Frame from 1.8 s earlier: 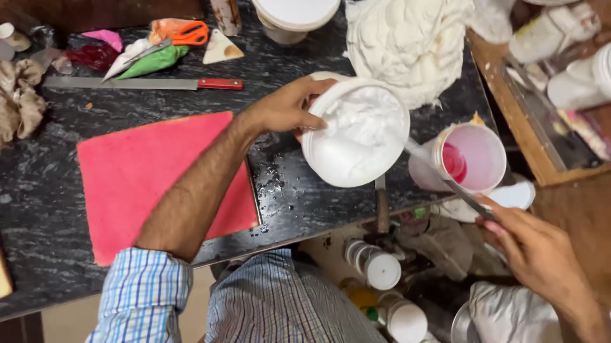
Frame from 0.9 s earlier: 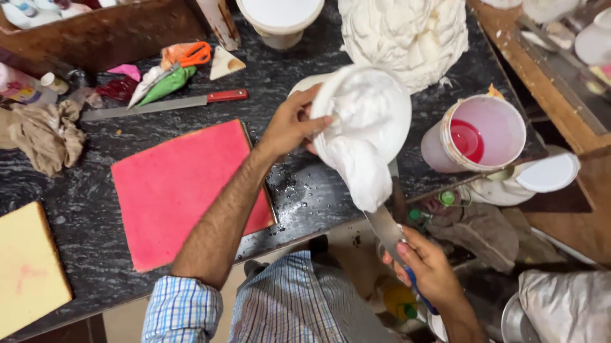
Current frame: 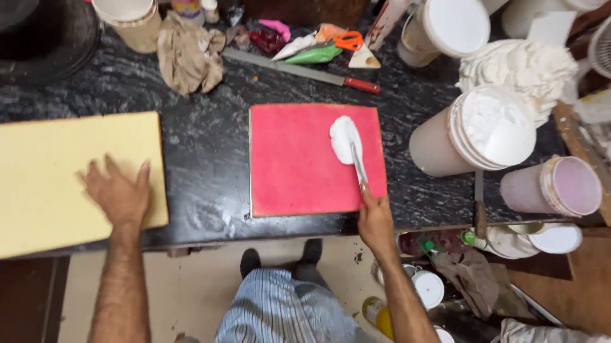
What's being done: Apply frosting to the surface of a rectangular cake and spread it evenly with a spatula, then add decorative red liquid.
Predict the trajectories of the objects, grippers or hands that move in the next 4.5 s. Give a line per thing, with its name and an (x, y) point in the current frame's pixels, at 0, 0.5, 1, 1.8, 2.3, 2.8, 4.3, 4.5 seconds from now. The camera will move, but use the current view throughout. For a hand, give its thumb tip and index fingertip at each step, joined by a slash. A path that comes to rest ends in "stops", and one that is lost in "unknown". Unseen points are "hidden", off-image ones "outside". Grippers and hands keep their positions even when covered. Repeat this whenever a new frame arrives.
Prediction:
blue-handled icing spatula: (361, 175) (350, 174) (375, 175) (352, 162) (323, 173) (362, 154) (412, 157) (418, 128)
left hand: (148, 167)/(106, 156) (151, 179)/(105, 167) (153, 178)/(108, 168) (156, 178)/(113, 166) (159, 176)/(117, 165) (159, 177)/(116, 167) (163, 179)/(124, 169) (158, 180)/(119, 171)
right hand: (366, 204)/(368, 187) (356, 203)/(357, 191) (375, 197)/(370, 177) (357, 185)/(358, 175) (317, 201)/(323, 190) (362, 182)/(365, 169) (410, 181)/(412, 165) (427, 158)/(427, 140)

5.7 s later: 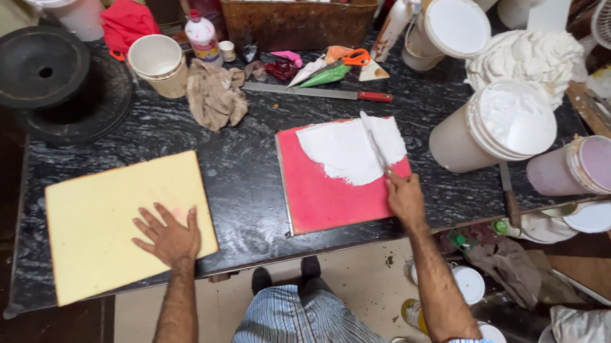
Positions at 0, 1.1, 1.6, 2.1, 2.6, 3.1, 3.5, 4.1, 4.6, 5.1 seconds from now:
blue-handled icing spatula: (382, 160) (331, 182) (417, 150) (313, 185) (519, 135) (549, 208) (550, 196) (492, 233) (441, 206) (391, 193)
white bucket of frosting: (493, 128) (493, 128) (493, 128) (493, 128) (493, 128) (498, 114) (527, 146) (517, 133) (492, 133) (492, 133)
left hand: (193, 210)/(154, 204) (193, 206)/(153, 201) (194, 211)/(155, 208) (200, 203)/(160, 195) (249, 206)/(225, 198) (481, 80)/(445, 89) (510, 148)/(492, 133) (493, 123)/(469, 127) (366, 170)/(368, 174) (167, 218)/(139, 215)
right hand: (391, 182)/(392, 172) (339, 211)/(340, 200) (420, 175)/(423, 161) (327, 215)/(320, 195) (501, 160)/(518, 140) (573, 274)/(574, 240) (583, 220)/(550, 191) (511, 259)/(497, 248) (452, 243)/(440, 234) (396, 216)/(395, 205)

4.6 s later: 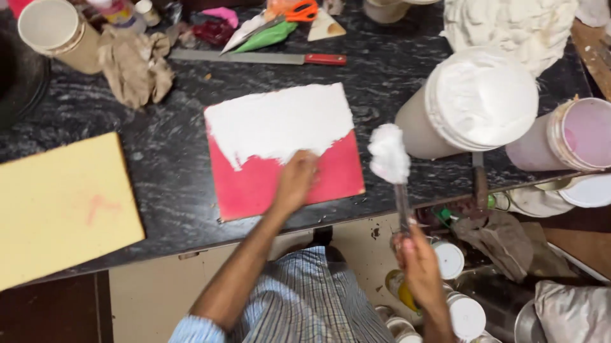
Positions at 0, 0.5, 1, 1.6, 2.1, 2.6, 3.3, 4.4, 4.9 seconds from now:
blue-handled icing spatula: (401, 198) (348, 180) (356, 181) (234, 210) (358, 146) (358, 151) (294, 181) (281, 185) (518, 145)
left hand: (310, 158)/(317, 162) (103, 210)/(77, 208) (123, 206)/(84, 197) (127, 201)/(87, 190) (128, 206)/(90, 197) (132, 203)/(91, 193) (130, 199)/(92, 189) (129, 197)/(90, 187) (249, 162)/(245, 149)
right hand: (405, 243)/(396, 230) (350, 208)/(353, 194) (351, 205)/(358, 189) (256, 253)/(246, 229) (360, 176)/(367, 154) (359, 169)/(365, 154) (297, 211)/(301, 199) (278, 206)/(290, 195) (500, 177)/(519, 154)

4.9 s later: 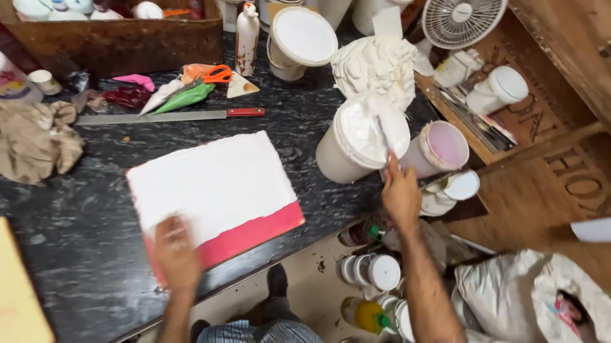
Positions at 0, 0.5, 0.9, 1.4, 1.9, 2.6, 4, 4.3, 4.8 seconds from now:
blue-handled icing spatula: (388, 147) (434, 187) (391, 208) (384, 226) (316, 219) (281, 236) (272, 253) (296, 219) (192, 282)
white bucket of frosting: (362, 137) (351, 137) (373, 147) (348, 140) (352, 120) stops
left hand: (184, 229)/(176, 218) (338, 106)/(324, 125) (383, 145)/(357, 136) (327, 126)/(310, 144) (125, 225)/(132, 223) outside/(12, 337) outside/(24, 328) outside/(26, 324) outside/(14, 331)
right hand: (387, 172)/(391, 152) (464, 225)/(452, 199) (429, 228)/(400, 208) (410, 249)/(392, 250) (337, 252)/(332, 234) (291, 268)/(280, 251) (284, 291)/(281, 269) (307, 250)/(305, 238) (213, 309)/(223, 294)

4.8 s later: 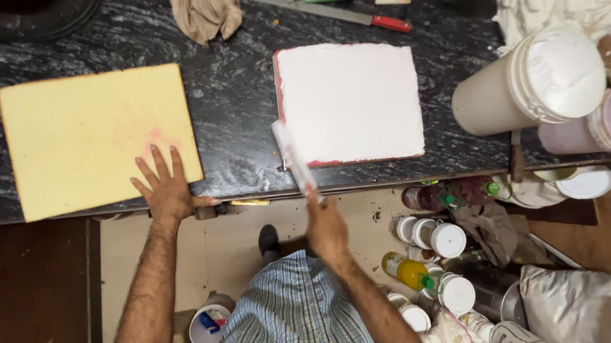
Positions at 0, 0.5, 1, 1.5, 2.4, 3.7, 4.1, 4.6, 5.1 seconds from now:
blue-handled icing spatula: (303, 175) (563, 120) (550, 186) outside outside (553, 124) (532, 217) (547, 215) (503, 216)
white bucket of frosting: (529, 83) (529, 83) (529, 83) (529, 83) (529, 83) (529, 83) (529, 83) (552, 114) (572, 103)
left hand: (218, 206)/(171, 148) (220, 189)/(180, 139) (450, 120)/(440, 104) (516, 152)/(499, 108) (528, 153)/(512, 106) (478, 121)/(519, 88) (492, 82)/(469, 79) (574, 129)/(545, 104) (583, 118)/(545, 101)
right hand: (314, 205)/(322, 198) (541, 155)/(554, 134) (549, 231)/(554, 203) outside outside (560, 141)/(546, 151) (550, 241)/(535, 247) (570, 261)/(569, 234) (522, 243)/(510, 227)

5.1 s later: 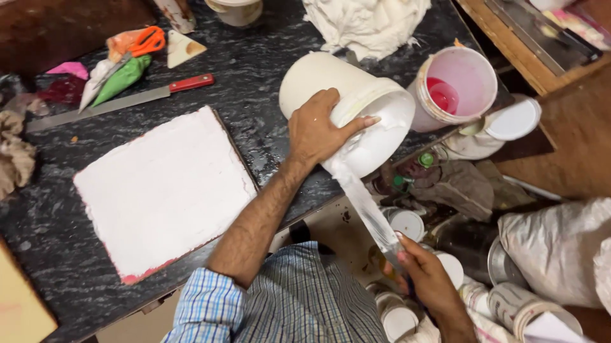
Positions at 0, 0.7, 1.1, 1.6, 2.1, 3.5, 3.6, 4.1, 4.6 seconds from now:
blue-handled icing spatula: (378, 227) (309, 163) (182, 210) (177, 209) (171, 219) (172, 232) (167, 237) (58, 138) (137, 214)
white bucket of frosting: (347, 114) (287, 121) stops
left hand: (373, 122)/(338, 111) (225, 267)/(228, 247) outside outside outside outside outside outside outside
right hand: (399, 254)/(391, 235) (335, 209)/(329, 191) (224, 217)/(206, 209) (210, 200)/(194, 203) (206, 206)/(182, 215) (207, 221)/(186, 228) (204, 223)/(179, 233) (71, 120)/(61, 111) (121, 190)/(130, 192)

